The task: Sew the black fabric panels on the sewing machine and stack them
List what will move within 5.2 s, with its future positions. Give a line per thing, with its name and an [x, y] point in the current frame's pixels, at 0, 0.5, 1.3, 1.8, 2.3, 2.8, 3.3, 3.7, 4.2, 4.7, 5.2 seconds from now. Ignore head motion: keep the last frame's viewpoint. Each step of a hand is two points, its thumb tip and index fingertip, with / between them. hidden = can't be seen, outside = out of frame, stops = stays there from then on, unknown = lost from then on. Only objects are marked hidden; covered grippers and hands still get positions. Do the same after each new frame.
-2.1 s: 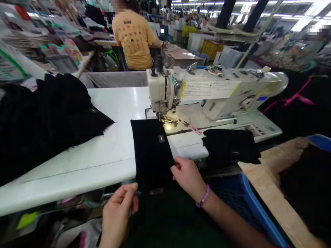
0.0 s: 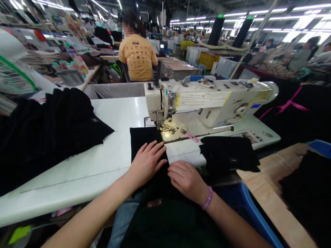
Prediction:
black fabric panel with small label: [145, 148] [144, 143] [144, 130] [141, 121] [138, 118] [134, 125] [136, 135] [109, 128] [93, 132] [102, 144] [72, 141]
fanned stack of black fabric panels: [49, 134] [49, 134] [49, 134] [49, 134] [49, 134] [49, 134] [49, 134] [49, 134] [49, 134] [49, 134] [57, 146]
left hand: [163, 160]/[167, 149] [162, 155]/[164, 143] [159, 147]/[162, 145] [156, 134]/[159, 134] [154, 132]/[157, 131] [153, 146]/[148, 132] [126, 124]/[121, 122] [104, 112]/[98, 108] [87, 119]/[79, 116] [82, 120]/[80, 117] [40, 138]/[36, 128]
right hand: [171, 175]/[167, 178] [171, 169]/[163, 169] [164, 146]/[158, 146] [161, 136]/[159, 136] [164, 146]/[160, 139] [163, 146]/[159, 141] [163, 148]/[160, 143] [163, 149]/[159, 145] [104, 136]/[102, 131] [83, 131]/[89, 127] [57, 120]/[70, 119]

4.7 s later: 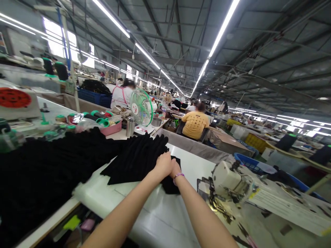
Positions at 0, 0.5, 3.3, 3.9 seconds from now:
black fabric panel with small label: [170, 180] [158, 166] hidden hidden
fanned stack of black fabric panels: [136, 158] [137, 159] [139, 160] [143, 160]
left hand: [174, 158]/[173, 154] [152, 157]/[151, 149] [140, 138]/[139, 134] [127, 160]/[123, 159]
right hand: [164, 162]/[166, 160] [160, 150]/[163, 151] [144, 149]/[151, 146] [146, 151]/[151, 148]

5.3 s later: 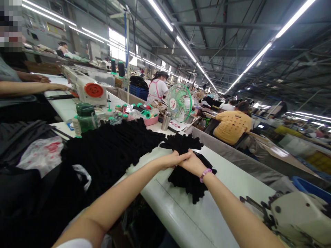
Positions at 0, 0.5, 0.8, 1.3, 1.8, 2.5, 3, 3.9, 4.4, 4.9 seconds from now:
fanned stack of black fabric panels: hidden [190, 149] [180, 125] [160, 119] [149, 130] [150, 133] [154, 131] hidden hidden hidden

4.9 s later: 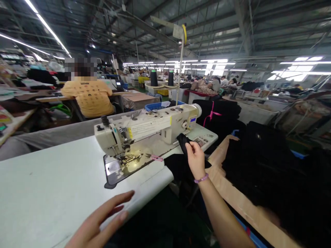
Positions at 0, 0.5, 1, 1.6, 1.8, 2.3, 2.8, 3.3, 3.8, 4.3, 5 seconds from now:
black fabric panel with small label: [185, 152] [148, 183] [146, 206] [140, 215] [139, 219] [139, 217] [140, 218] [138, 218] [124, 206] [130, 209] [124, 213]
right hand: [187, 144]/[185, 146] [149, 247]/[151, 241] [151, 164]/[147, 162] [126, 184]/[130, 182] [123, 188]/[127, 187] [125, 185]/[127, 186] [125, 186]/[124, 188] [123, 191]/[125, 190] [135, 174]/[131, 174] [120, 182]/[114, 175] [129, 191]/[128, 182]

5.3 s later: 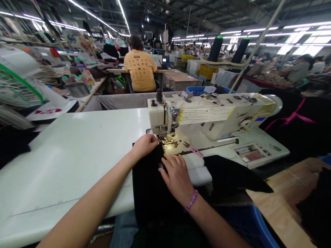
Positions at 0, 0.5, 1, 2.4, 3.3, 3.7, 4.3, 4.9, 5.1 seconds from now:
black fabric panel with small label: [151, 180] [150, 180] [149, 177] [143, 175] [141, 176] [145, 175] [149, 175] stops
left hand: [156, 143]/[155, 146] [157, 141]/[155, 146] [157, 140]/[155, 144] [133, 217]/[133, 212] [126, 221]/[133, 221] [126, 218]/[136, 224] [128, 217]/[132, 236] [125, 216]/[129, 233] [130, 218]/[134, 234]
right hand: [162, 168]/[160, 160] [160, 166]/[159, 158] [160, 165]/[159, 158] [141, 208]/[135, 213] [143, 212]/[128, 215] [164, 190]/[154, 187] [166, 192]/[168, 184] [165, 191]/[168, 187] [171, 180]/[174, 186]

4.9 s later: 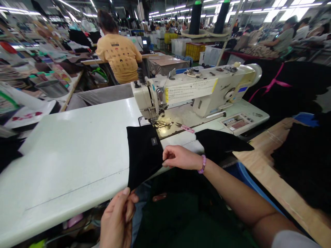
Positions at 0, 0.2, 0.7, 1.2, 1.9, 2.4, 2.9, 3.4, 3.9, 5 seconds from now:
black fabric panel with small label: [144, 153] [144, 152] [147, 154] [147, 153] [149, 152] [145, 148] [142, 141] [139, 134] [136, 123] [129, 118]
left hand: [129, 188]/[136, 200] [134, 189]/[141, 200] [137, 189]/[142, 201] [137, 188]/[140, 201] [166, 171]/[168, 165] [163, 163]/[165, 158] [159, 158]/[163, 150] [157, 151]/[161, 149] [154, 139]/[157, 138] [147, 134]/[142, 124]
right hand: [162, 165]/[164, 161] [166, 155]/[168, 159] [171, 166]/[174, 165] [165, 161]/[170, 168] [168, 158]/[171, 168] [170, 165]/[166, 168] [167, 162]/[162, 161] [161, 148]/[156, 147] [155, 138]/[154, 137] [167, 142]/[165, 140]

